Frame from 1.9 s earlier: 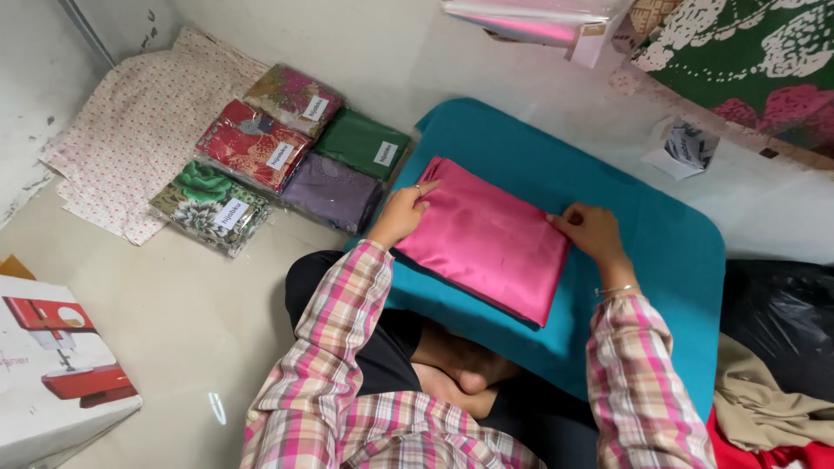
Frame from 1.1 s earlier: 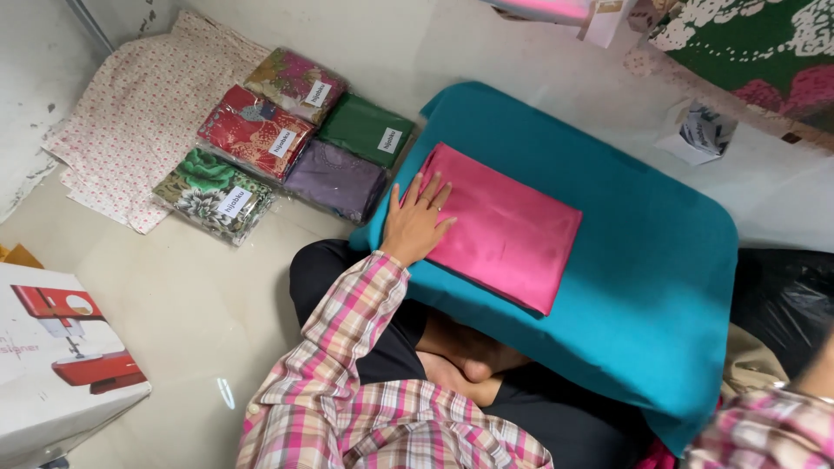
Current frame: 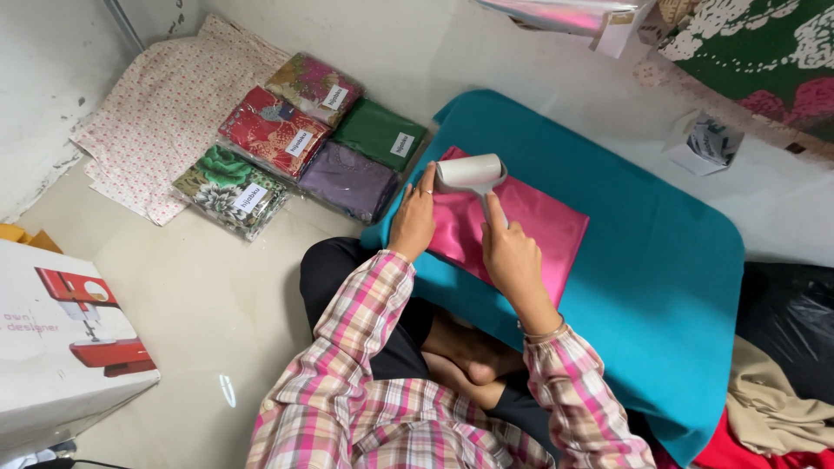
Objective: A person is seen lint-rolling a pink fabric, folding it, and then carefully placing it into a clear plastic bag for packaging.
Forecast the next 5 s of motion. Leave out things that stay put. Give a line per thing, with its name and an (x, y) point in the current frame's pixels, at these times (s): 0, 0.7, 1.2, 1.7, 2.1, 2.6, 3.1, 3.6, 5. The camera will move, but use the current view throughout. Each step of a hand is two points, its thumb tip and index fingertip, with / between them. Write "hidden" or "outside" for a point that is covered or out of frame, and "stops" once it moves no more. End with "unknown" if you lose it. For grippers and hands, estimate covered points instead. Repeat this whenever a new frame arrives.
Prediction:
pink satin fabric: (515, 221) (515, 221) (515, 221) (515, 221) (511, 219) (542, 224) (574, 237) (524, 246) (526, 236)
gray and white lint roller: (476, 182) (484, 196) (548, 213) (555, 242) (559, 267) (655, 316) (736, 348) (521, 212) (539, 249)
left hand: (422, 210)/(432, 166) (437, 207)/(443, 176) (464, 220)/(451, 180) (461, 216)/(448, 177) (456, 204)/(434, 173) (512, 142)/(509, 149) (559, 285)/(560, 286) (500, 311)/(508, 314) (482, 155)/(496, 155)
right hand: (485, 229)/(490, 197) (486, 242)/(497, 210) (547, 262)/(563, 232) (552, 295)/(571, 261) (556, 328)/(576, 292) (679, 392)/(700, 356) (744, 428)/(772, 399) (529, 259)/(533, 226) (542, 310)/(557, 271)

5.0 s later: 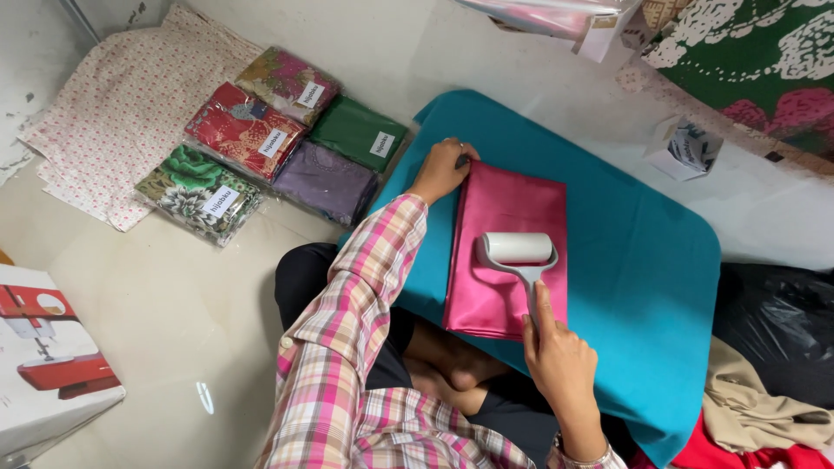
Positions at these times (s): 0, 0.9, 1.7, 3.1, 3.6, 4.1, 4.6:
gray and white lint roller: (521, 261) (521, 260) (520, 258) (543, 289) (530, 324) (531, 199) (548, 260)
left hand: (464, 161)/(478, 161) (482, 165)/(488, 161) (463, 159)/(473, 161) (478, 226)/(483, 196) (460, 227)/(475, 199) (488, 238)/(484, 205) (488, 238)/(484, 204)
right hand: (524, 324)/(539, 283) (523, 325)/(538, 284) (522, 324)/(538, 283) (559, 358)/(570, 317) (564, 397)/(570, 351) (531, 247)/(545, 216) (544, 317)/(559, 280)

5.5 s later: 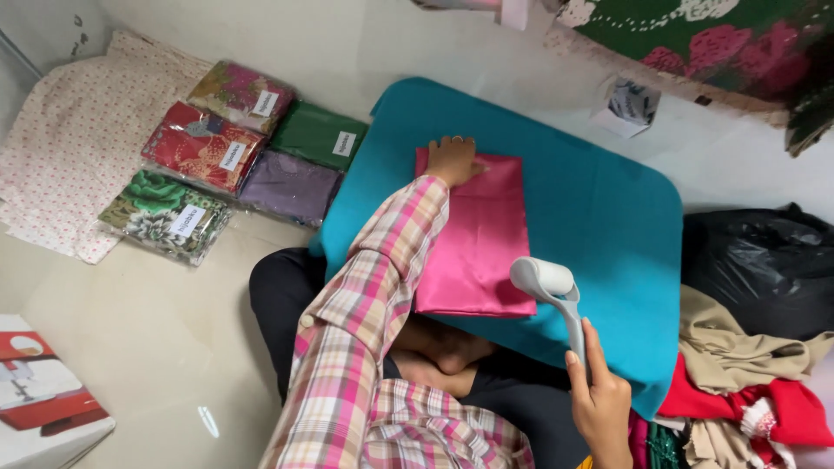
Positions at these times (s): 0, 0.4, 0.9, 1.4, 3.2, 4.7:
pink satin fabric: (476, 234) (491, 216) (512, 169) (456, 224) (460, 229) (464, 261)
gray and white lint roller: (553, 289) (596, 307) (628, 308) (567, 273) hidden outside
left hand: (488, 167)/(468, 152) (531, 144)/(512, 141) (538, 231)/(536, 241) (442, 247)/(423, 211) (418, 260)/(399, 226) (425, 320)/(410, 299)
right hand: (573, 357)/(586, 321) (615, 374)/(630, 341) (643, 379)/(664, 349) (589, 347)/(606, 309) outside (513, 301)/(521, 303)

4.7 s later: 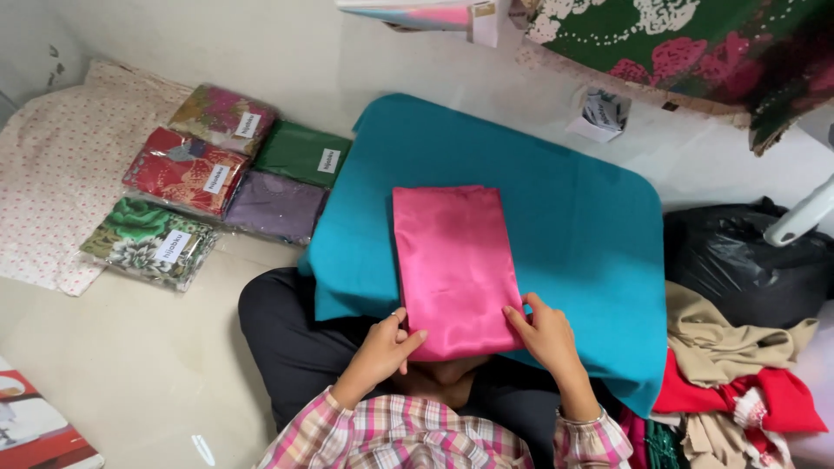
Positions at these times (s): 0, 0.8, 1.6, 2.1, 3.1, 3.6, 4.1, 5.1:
pink satin fabric: (456, 271) (457, 264) (452, 259) (439, 257) stops
gray and white lint roller: (808, 211) (808, 211) (808, 211) (808, 211) (808, 211) outside outside outside
left hand: (421, 332)/(405, 311) (419, 243)/(403, 211) (403, 201)/(393, 174) (389, 195)/(381, 170) (388, 196)/(385, 175) (394, 200)/(391, 181) stops
right hand: (507, 308)/(515, 309) (489, 216)/(501, 193) (745, 219)/(730, 217) outside unknown

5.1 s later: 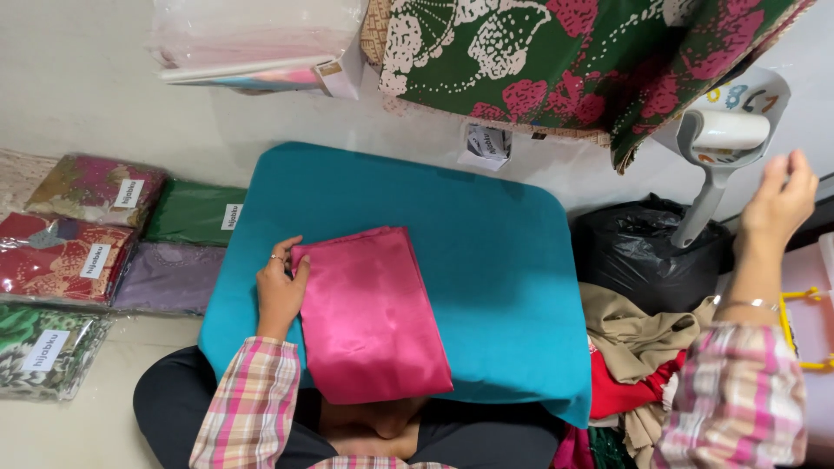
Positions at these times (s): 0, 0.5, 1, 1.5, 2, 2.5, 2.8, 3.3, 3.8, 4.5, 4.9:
pink satin fabric: (370, 313) (367, 319) (363, 320) (363, 316) (369, 314) (401, 266) (402, 258) (387, 267) (390, 263) (400, 216) (397, 252)
left hand: (305, 258)/(300, 239) (301, 262)/(297, 242) (297, 259)/(294, 241) (310, 262)/(283, 245) (332, 271)/(317, 253) (368, 211)/(361, 192) (389, 269)/(392, 258) (351, 281)/(363, 274) (346, 287)/(373, 268) (361, 217)/(350, 209) (349, 253)/(336, 240)

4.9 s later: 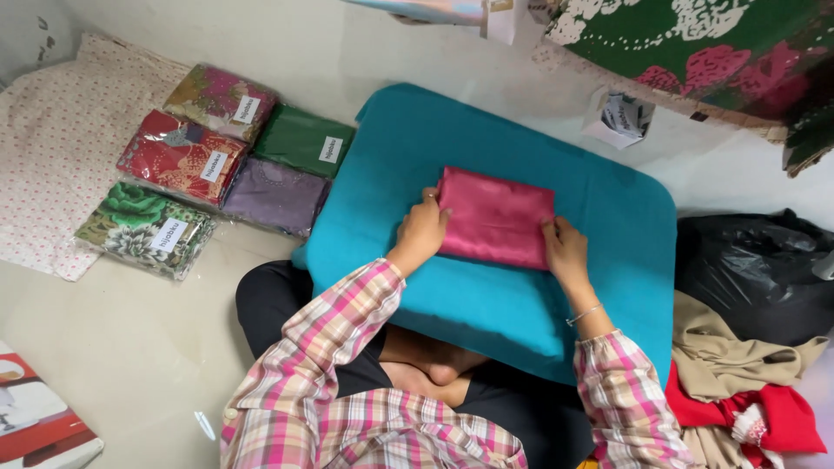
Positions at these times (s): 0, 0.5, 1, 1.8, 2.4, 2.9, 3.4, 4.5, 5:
pink satin fabric: (495, 218) (488, 220) (497, 226) (497, 226) (497, 226) (497, 226) (498, 225) (520, 243) (514, 252)
gray and white lint roller: (825, 267) outside outside (498, 231) (523, 203) (531, 212) (576, 280) (634, 305) (542, 248)
left hand: (449, 209)/(436, 193) (485, 221)/(474, 186) (476, 221)/(468, 186) (466, 204)/(458, 172) (472, 213)/(465, 182) (472, 217)/(470, 185) (492, 208)/(477, 176) (510, 284)/(521, 258) (486, 273)/(482, 256)
right hand: (546, 221)/(547, 227) (495, 226)/(509, 195) (821, 232)/outside (520, 281)/(523, 247) (523, 250)/(537, 222) (528, 261)/(543, 232) (596, 340)/(603, 304) (646, 376)/(658, 341) (538, 299)/(546, 265)

